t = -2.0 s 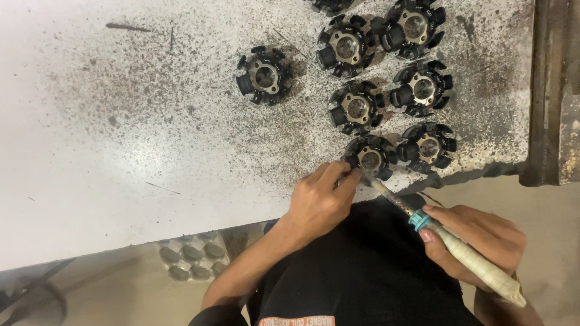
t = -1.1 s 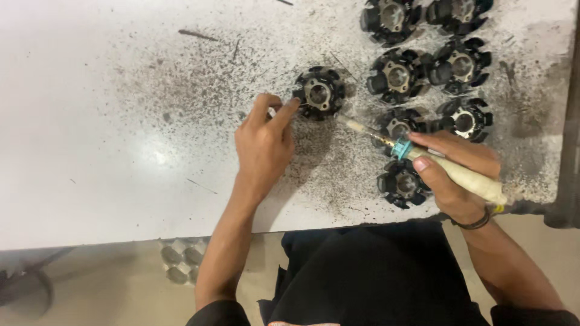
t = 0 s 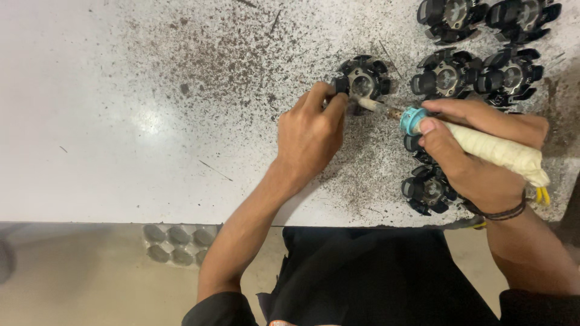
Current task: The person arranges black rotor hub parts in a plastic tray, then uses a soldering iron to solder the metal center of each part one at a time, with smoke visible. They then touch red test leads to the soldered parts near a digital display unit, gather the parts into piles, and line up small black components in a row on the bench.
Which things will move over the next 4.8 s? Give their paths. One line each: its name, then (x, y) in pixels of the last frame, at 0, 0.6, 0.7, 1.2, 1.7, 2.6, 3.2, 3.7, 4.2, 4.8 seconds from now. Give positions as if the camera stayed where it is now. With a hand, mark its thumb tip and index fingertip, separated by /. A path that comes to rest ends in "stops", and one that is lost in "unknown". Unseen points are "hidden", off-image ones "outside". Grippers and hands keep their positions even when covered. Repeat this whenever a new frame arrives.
cream-wrapped soldering iron with teal collar: (444, 133) (575, 228) outside outside outside hidden hidden hidden hidden hidden
blue-handled soldering iron: hidden hidden hidden outside outside (521, 195) (463, 130) (449, 131) (453, 129) (455, 129)
thin solder wire: (328, 100) (316, 105) (357, 157) (434, 242) (464, 259) (476, 206) (313, 84) (321, 84) (318, 90) (325, 98)
left hand: (339, 105)/(339, 101) (311, 107)/(320, 103) (353, 153)/(357, 154) (432, 238)/(435, 241) (454, 255)/(466, 255) (470, 208)/(476, 206) (323, 93)/(334, 85) (330, 99)/(337, 89) (323, 102)/(331, 98) (330, 102)/(333, 93)
right hand: (420, 124)/(430, 103) (577, 232)/(576, 218) outside outside outside (442, 240)/(464, 187) (426, 134)/(424, 116) (420, 137)/(419, 118) (416, 137)/(417, 118) (421, 140)/(422, 123)

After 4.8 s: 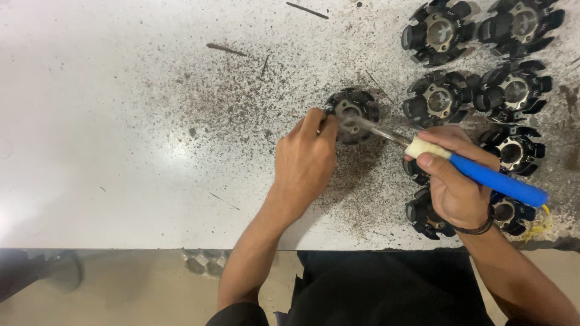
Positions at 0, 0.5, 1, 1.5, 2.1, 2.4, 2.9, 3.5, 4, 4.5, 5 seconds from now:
blue-handled soldering iron: (446, 157) (445, 157) (453, 155) (537, 283) (526, 284) (526, 282) (529, 283) (530, 283) (556, 224) (547, 216) (553, 220)
thin solder wire: (322, 127) (323, 128) (319, 122) (382, 219) (400, 224) (396, 218) (397, 223) (392, 212) (401, 167) (391, 176) (395, 179)
left hand: (327, 130)/(330, 121) (325, 129)/(329, 120) (323, 127)/(329, 119) (387, 218)/(412, 203) (399, 232)/(415, 216) (397, 230)/(416, 215) (403, 228)/(412, 216) (397, 220)/(408, 213) (398, 170)/(433, 151) (400, 180)/(407, 165) (394, 185)/(407, 165)
right hand: (423, 161)/(421, 144) (421, 162)/(419, 142) (437, 157)/(433, 140) (513, 274)/(496, 256) (492, 273)/(480, 253) (491, 269)/(478, 252) (497, 272)/(484, 254) (494, 269)/(480, 252) (505, 207)/(492, 193) (500, 197)/(487, 190) (506, 207)/(492, 196)

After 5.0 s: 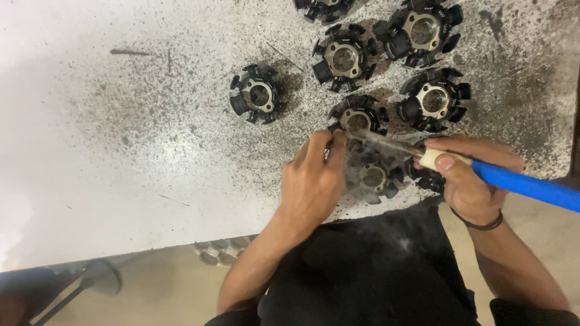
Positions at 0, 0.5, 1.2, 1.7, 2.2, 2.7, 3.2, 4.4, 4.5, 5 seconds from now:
blue-handled soldering iron: (468, 166) (467, 164) (458, 92) (460, 79) (468, 73) (465, 74) outside (445, 1) (443, 6) outside
thin solder wire: (328, 149) (328, 143) (300, 84) (308, 72) (314, 75) (314, 70) outside outside outside outside
left hand: (330, 155)/(337, 132) (327, 151)/(337, 134) (307, 89)/(319, 71) (318, 84)/(325, 70) (316, 88)/(322, 73) (315, 82)/(322, 63) outside (295, 4)/outside (298, 10)/outside (295, 4)/outside
right hand: (443, 157)/(433, 148) (441, 154)/(431, 146) (432, 78)/(420, 72) (431, 68)/(418, 66) (438, 69)/(428, 64) (440, 63)/(428, 61) outside outside outside outside

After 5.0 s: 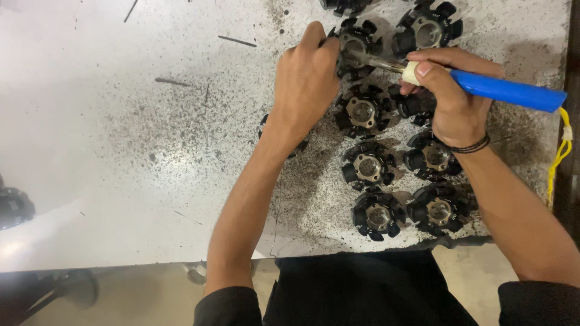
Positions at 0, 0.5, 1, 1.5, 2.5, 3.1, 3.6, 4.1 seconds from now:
blue-handled soldering iron: (448, 78) outside (443, 4) (439, 4) (442, 0) (521, 2) (504, 9) (502, 12)
thin solder wire: (324, 42) outside outside outside outside outside outside outside
left hand: (323, 60)/(330, 53) outside outside outside outside outside outside outside
right hand: (428, 63)/(416, 59) outside outside outside outside outside outside outside

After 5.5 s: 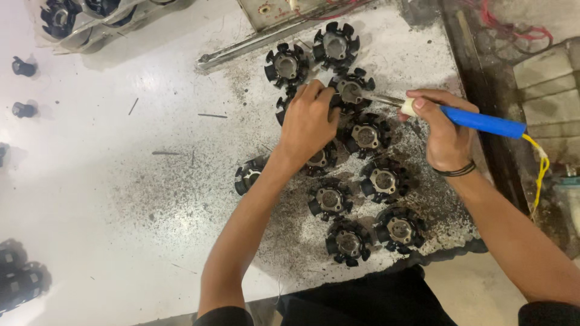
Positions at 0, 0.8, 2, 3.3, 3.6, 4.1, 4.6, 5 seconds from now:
blue-handled soldering iron: (437, 112) (422, 112) (426, 109) (452, 169) stops
thin solder wire: (326, 93) (328, 91) (328, 84) (337, 141) (343, 144) (342, 145) (339, 141) (338, 140)
left hand: (331, 106)/(331, 90) (331, 103)/(336, 99) (329, 99)/(331, 92) (351, 148)/(352, 141) (354, 154)/(355, 141) (348, 153)/(352, 142) (348, 147)/(351, 139) (349, 148)/(352, 139)
right hand: (421, 97)/(413, 90) (406, 105)/(398, 98) (407, 101)/(400, 94) (437, 162)/(429, 157) (437, 158)/(428, 155) (441, 161)/(432, 155) (433, 163)/(425, 156) (435, 161)/(428, 155)

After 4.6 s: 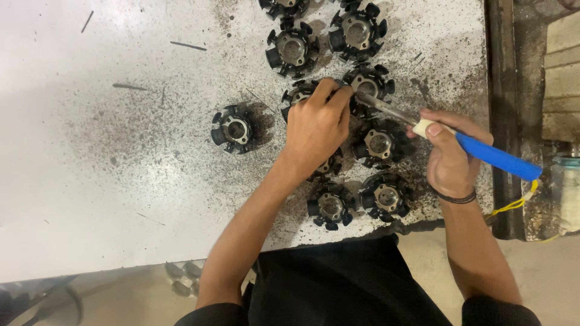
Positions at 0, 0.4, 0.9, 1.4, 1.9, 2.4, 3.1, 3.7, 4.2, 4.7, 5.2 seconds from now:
blue-handled soldering iron: (450, 137) (452, 135) (472, 196) (464, 188) (460, 195) (462, 193) (464, 265) (460, 265) (466, 263) (464, 261) (566, 263)
thin solder wire: (334, 93) (334, 93) (334, 151) (353, 153) (353, 152) (351, 154) (349, 212) (355, 208) (357, 211) (356, 210) (335, 209)
left hand: (344, 102)/(349, 92) (344, 103)/(349, 93) (345, 156)/(354, 142) (359, 160)/(360, 153) (352, 163)/(360, 150) (354, 161)/(359, 151) (359, 216)/(368, 202) (364, 217)/(371, 201) (364, 222)/(368, 203) (361, 214)/(368, 201) (338, 222)/(344, 213)
right hand: (433, 128)/(426, 120) (436, 126)/(429, 119) (459, 186)/(452, 173) (445, 180)/(436, 171) (445, 187)/(437, 175) (448, 186)/(441, 173) (446, 255)/(442, 237) (441, 255)/(436, 238) (449, 257)/(444, 236) (447, 255)/(443, 236) outside

